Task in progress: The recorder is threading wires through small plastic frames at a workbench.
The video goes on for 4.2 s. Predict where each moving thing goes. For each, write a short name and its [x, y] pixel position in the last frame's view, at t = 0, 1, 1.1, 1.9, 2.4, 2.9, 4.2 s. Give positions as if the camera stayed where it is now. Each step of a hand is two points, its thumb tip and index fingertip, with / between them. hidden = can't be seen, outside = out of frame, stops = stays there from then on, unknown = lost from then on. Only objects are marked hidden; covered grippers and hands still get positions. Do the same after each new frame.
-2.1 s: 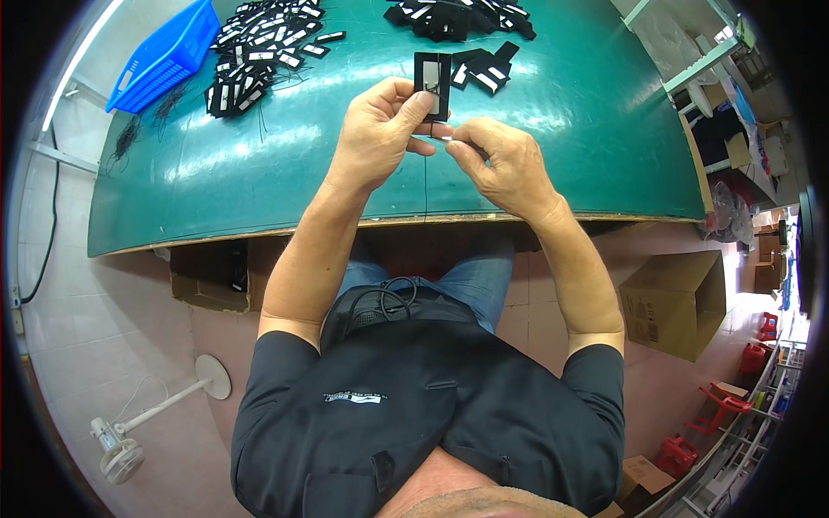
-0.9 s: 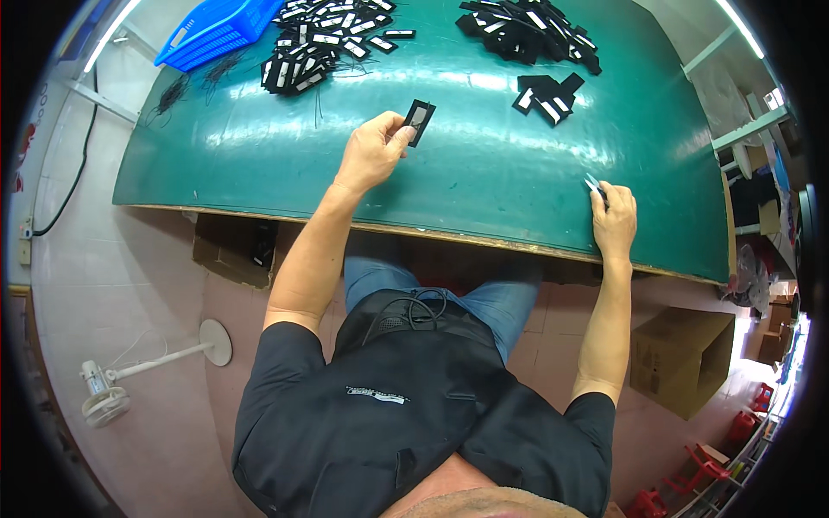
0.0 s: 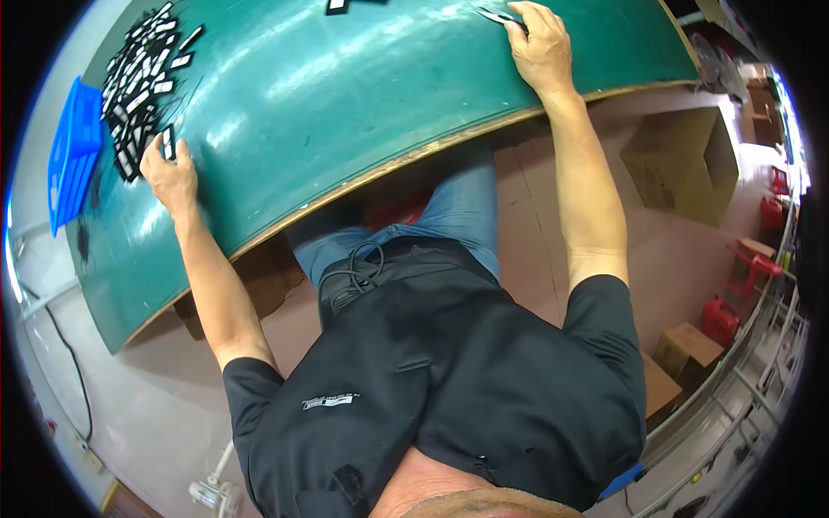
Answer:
left hand: [176, 142]/[158, 135] [436, 137]/[449, 107] [449, 141]/[465, 111] [466, 140]/[499, 114] [459, 147]/[493, 117] [475, 137]/[503, 102] [453, 163]/[449, 162]
right hand: [518, 9]/outside [525, 231]/[525, 228] [523, 234]/[522, 232] [480, 179]/[478, 176] [459, 179]/[457, 171] [483, 168]/[484, 165] [503, 259]/[515, 252]

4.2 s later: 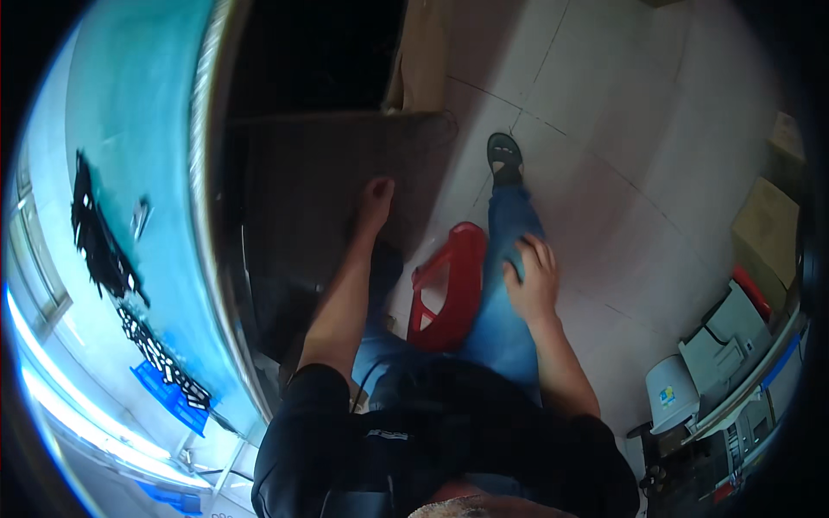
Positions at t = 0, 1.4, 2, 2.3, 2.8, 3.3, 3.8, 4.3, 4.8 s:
metal thread snips: [140, 218] [140, 218] [140, 218] [140, 218] [140, 218] [140, 218] [140, 218] [119, 117] [110, 96]
needle with black thread: hidden hidden hidden [384, 195] [364, 313] [322, 400] hidden hidden hidden
left hand: [394, 183]/[393, 182] [407, 136]/[407, 140] [386, 159]/[387, 163] [392, 200]/[392, 205] [378, 326]/[377, 323] [340, 391]/[329, 385] [427, 303]/[421, 286] [450, 301]/[440, 273] [440, 294]/[430, 265]
right hand: [510, 265]/[520, 245] [539, 286]/[553, 271] [530, 277]/[543, 260] [521, 262]/[531, 245] [413, 319]/[408, 306] [317, 418]/[316, 413] unknown

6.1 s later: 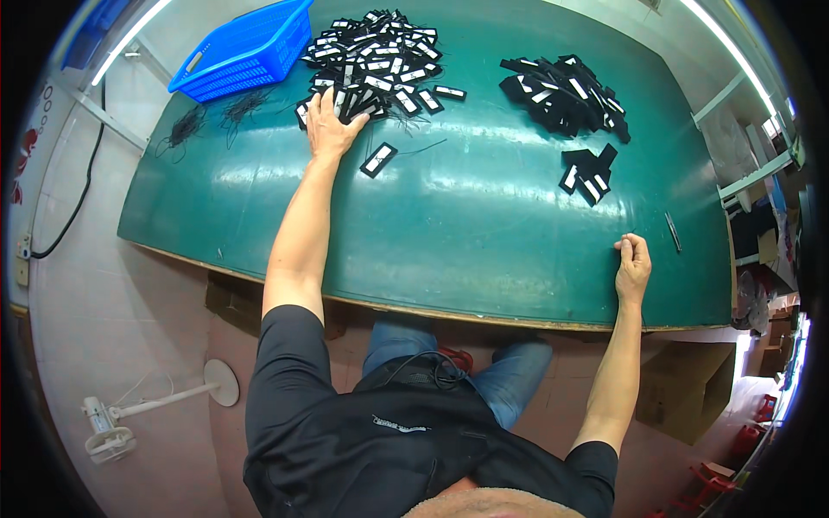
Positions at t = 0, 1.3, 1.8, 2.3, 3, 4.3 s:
black plastic frame with white insert: [570, 179] [570, 179] [550, 168] [404, 172] [485, 249] [487, 256]
needle with black thread: [618, 245] [615, 235] [616, 228] [619, 237] [504, 243] [492, 265]
left hand: [364, 115]/[327, 88] [518, 185]/[519, 166] [546, 182]/[535, 169] [395, 174]/[391, 165] [482, 255]/[482, 247] [483, 260]/[481, 251]
right hand: [625, 240]/[622, 238] [619, 236]/[617, 233] [617, 234]/[615, 231] [623, 240]/[620, 236] [508, 255]/[505, 250] [499, 271]/[500, 268]

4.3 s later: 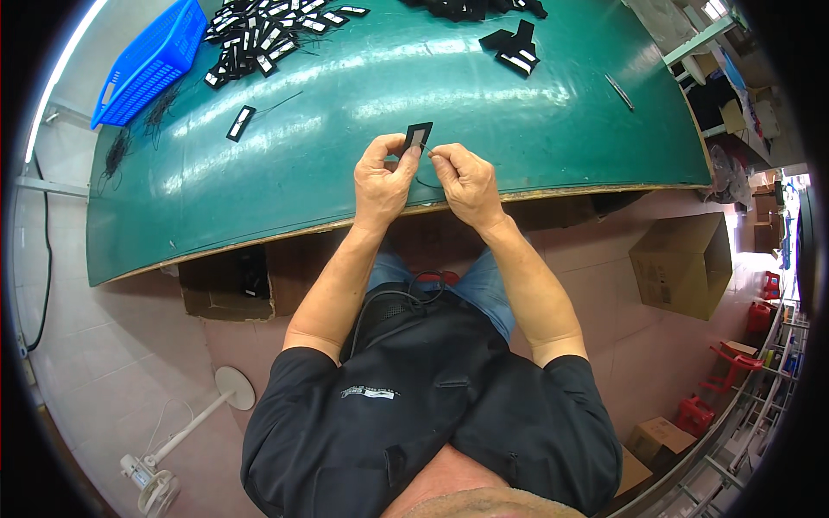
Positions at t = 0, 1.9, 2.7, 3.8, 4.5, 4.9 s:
black plastic frame with white insert: [416, 141] [418, 144] [415, 145] [440, 214] [452, 203] [438, 198]
needle with black thread: [427, 153] [428, 151] [419, 148] [441, 194] [477, 136] [560, 117]
left hand: [417, 149]/[412, 142] [418, 153]/[412, 145] [415, 154]/[411, 148] [431, 213]/[433, 204] [446, 203]/[452, 198] [436, 203]/[438, 194]
right hand: [437, 157]/[437, 153] [439, 158]/[438, 157] [435, 165]/[436, 167] [446, 193]/[445, 198] [477, 151]/[478, 159] [558, 123]/[554, 132]

